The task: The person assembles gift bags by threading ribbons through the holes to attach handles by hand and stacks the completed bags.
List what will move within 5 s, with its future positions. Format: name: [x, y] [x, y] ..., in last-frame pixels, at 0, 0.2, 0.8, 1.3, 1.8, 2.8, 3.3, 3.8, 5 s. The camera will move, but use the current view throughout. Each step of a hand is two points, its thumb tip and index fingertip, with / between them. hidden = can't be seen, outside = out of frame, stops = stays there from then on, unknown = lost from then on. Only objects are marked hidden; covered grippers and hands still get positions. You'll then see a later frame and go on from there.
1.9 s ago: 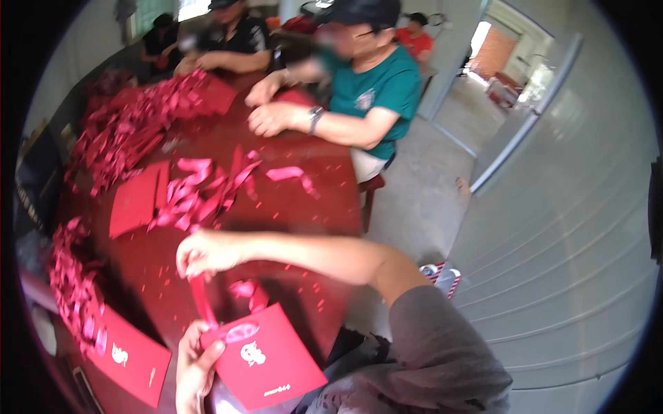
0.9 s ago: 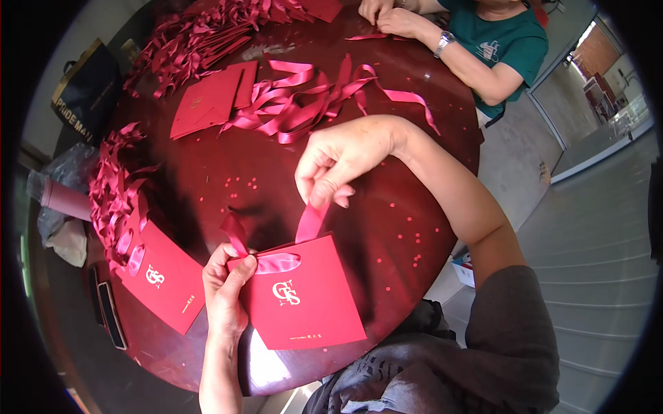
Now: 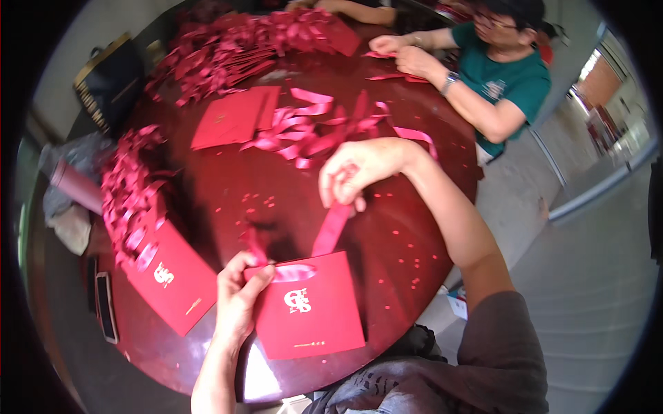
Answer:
red gift bag with ribbon handles: [307, 306] [311, 304] [189, 272] [222, 297] stops
red paper gift bag: [228, 118] [228, 118] [228, 118] [228, 118] [228, 118] [227, 114] [214, 88] [325, 236] [335, 244]
pink satin ribbon: hidden hidden hidden hidden hidden [316, 136] [325, 129] [331, 120] [322, 151]
left hand: [270, 268]/[265, 266] [278, 269]/[271, 265] [153, 241]/[114, 229] [177, 248]/[171, 223] [249, 256]/[239, 226] [248, 144]/[234, 118] [193, 100]/[191, 92] [330, 298]/[327, 263] [317, 224]/[314, 226]
right hand: [344, 204]/[330, 205] [349, 200]/[336, 200] [323, 182]/[310, 182] [327, 155]/[318, 155] [331, 143]/[321, 127] [319, 136]/[317, 131] [325, 122]/[324, 119] [335, 105]/[334, 101] [320, 114]/[296, 132]

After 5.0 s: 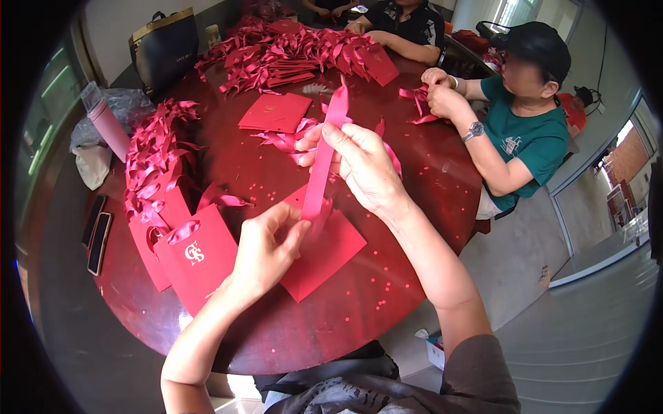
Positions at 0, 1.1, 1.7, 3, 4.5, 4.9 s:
red paper gift bag: [316, 246] [310, 241] [278, 219] [293, 220] [286, 212] [272, 222]
pink satin ribbon: [324, 160] [327, 179] [320, 187] [327, 161] [339, 175] [258, 217]
left hand: [305, 224]/[302, 225] [264, 235]/[257, 219] [253, 205]/[252, 194] [264, 213]/[264, 207] [257, 223]/[261, 213] [226, 190]/[227, 188]
right hand: [328, 127]/[306, 138] [296, 182]/[298, 192] [288, 204]/[288, 200] [288, 213]/[289, 194] [270, 240]/[274, 222] [275, 242]/[275, 224]

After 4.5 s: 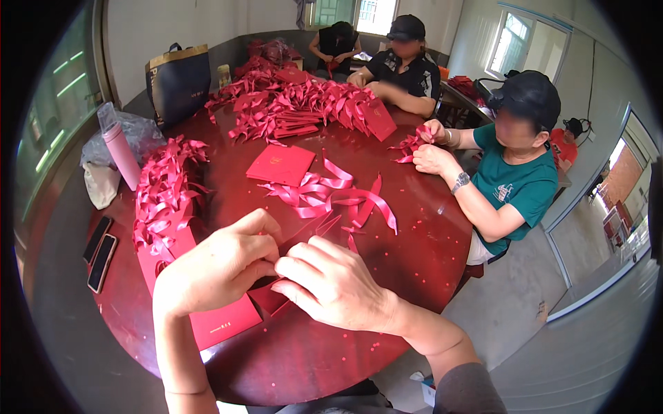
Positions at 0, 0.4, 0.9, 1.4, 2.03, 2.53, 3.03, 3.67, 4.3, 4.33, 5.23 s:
red paper gift bag: [295, 264] [282, 271] [284, 273] [309, 279] [289, 277] [287, 268] [248, 208] [265, 217] [285, 219] [285, 220] [306, 231]
pink satin ribbon: [342, 233] [269, 267] [264, 251] [304, 226] [308, 211] [310, 202] [279, 222] [300, 205] [308, 253] [308, 259] [322, 290]
left hand: [268, 271]/[272, 263] [241, 240]/[243, 239] [222, 210]/[221, 207] [263, 262]/[279, 224] [286, 241]/[280, 216] [277, 232]/[279, 215] [207, 192]/[214, 180] [256, 205]/[252, 195] [263, 208]/[275, 195] [263, 208]/[274, 196] [302, 235]/[314, 211]
right hand: [279, 286]/[284, 272] [282, 288]/[284, 273] [286, 287]/[288, 272] [289, 276]/[293, 258] [299, 258]/[297, 221] [305, 245]/[303, 237] [320, 244]/[318, 243] [369, 177]/[366, 172] [332, 203]/[323, 199] [324, 210]/[317, 205] [314, 226]/[325, 231]

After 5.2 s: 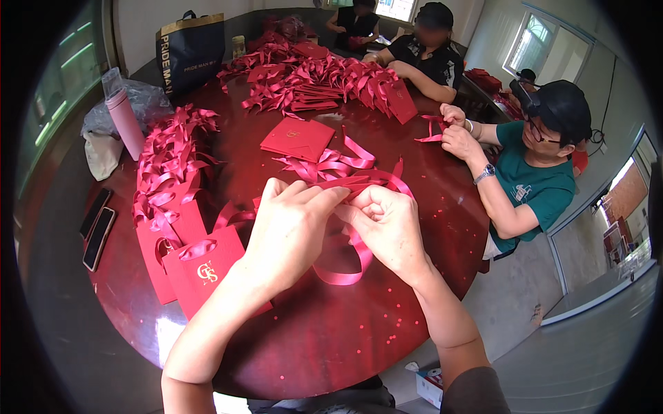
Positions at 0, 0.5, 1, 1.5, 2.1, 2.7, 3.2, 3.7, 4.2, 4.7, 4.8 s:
red paper gift bag: [331, 212] [329, 221] [315, 234] [310, 230] [310, 230] [301, 226] [302, 225] [300, 227] [299, 225] [311, 238] [315, 242]
pink satin ribbon: [342, 277] [344, 266] [338, 272] [337, 269] [336, 274] [314, 259] [308, 247] [305, 246] [295, 238] [308, 241] [315, 246]
left hand: [326, 216]/[342, 190] [326, 205]/[334, 190] [322, 196]/[324, 182] [337, 192]/[326, 179] [329, 189]/[325, 157] [335, 134]/[323, 106] [324, 105]/[307, 90] [288, 119]/[264, 129] [271, 187]/[275, 192] [279, 183]/[285, 182] [287, 188]/[293, 185]
right hand: [338, 207]/[349, 213] [338, 208]/[357, 189] [337, 211]/[353, 196] [332, 211]/[349, 193] [347, 201]/[352, 190] [343, 207]/[346, 199] [344, 208]/[346, 200] [340, 208]/[348, 200] [330, 209]/[343, 204] [339, 192]/[362, 196] [327, 193]/[346, 188]

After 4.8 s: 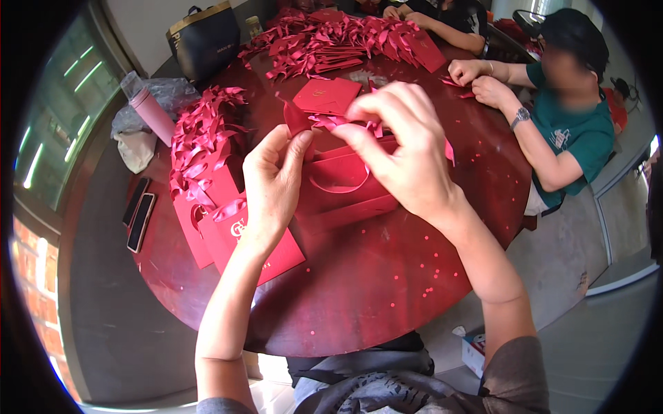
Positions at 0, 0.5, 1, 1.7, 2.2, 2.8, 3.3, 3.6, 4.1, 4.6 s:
red paper gift bag: [340, 186] [347, 205] [352, 208] [356, 207] [357, 215] [367, 220] [358, 221] [370, 229] [373, 231] [386, 260]
pink satin ribbon: [338, 188] [356, 213] [361, 218] [354, 207] [363, 211] [373, 212] [363, 210] [369, 223] [369, 224] [385, 238]
left hand: [306, 134]/[313, 133] [323, 193]/[306, 163] [319, 211]/[329, 194] [329, 211]/[318, 201] [334, 214]/[325, 207] [339, 224]/[331, 217] [335, 219]/[329, 207] [344, 236]/[344, 225] [350, 238]/[353, 225] [353, 242]/[360, 227]
right hand: [341, 131]/[360, 124] [323, 146]/[329, 145] [318, 142]/[333, 150] [360, 89]/[361, 87] [383, 175]/[402, 172] [391, 154]/[401, 157] [372, 197]/[368, 183] [355, 198]/[330, 194] [340, 137]/[312, 130] [380, 99]/[343, 122]

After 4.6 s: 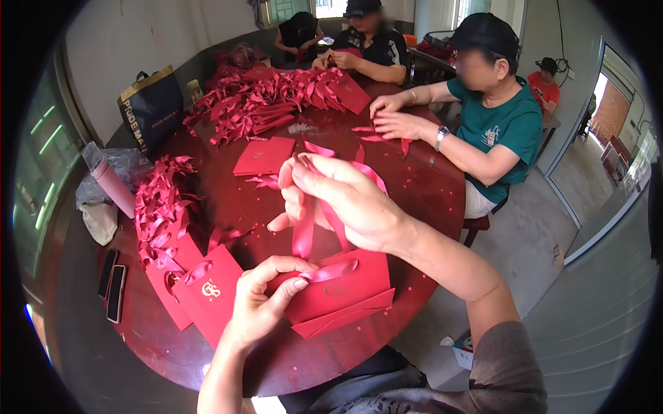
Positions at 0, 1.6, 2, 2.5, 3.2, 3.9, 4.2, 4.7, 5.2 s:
red paper gift bag: [338, 290] [313, 260] [316, 280] stops
pink satin ribbon: [329, 271] [294, 216] [312, 219] [323, 225] [290, 221] [290, 221] [290, 221] [290, 221] [300, 223]
pink satin ribbon: hidden [341, 175] [335, 197] [353, 174] [340, 178] [301, 215] [337, 231] [329, 225] [347, 228]
left hand: [306, 281]/[310, 268] [275, 249]/[286, 228] [281, 254]/[288, 239] [287, 256]/[274, 254] [307, 263]/[315, 247] [300, 230]/[317, 245] [309, 280]/[300, 281] [285, 282]/[268, 268] [270, 264]/[265, 257]
right hand: [300, 159]/[275, 183] [302, 294]/[307, 279] [322, 192]/[330, 189] [328, 196]/[334, 188] [343, 155]/[332, 144] [315, 212]/[296, 207] [306, 265]/[286, 256] [305, 262]/[305, 266] [302, 252]/[303, 253]

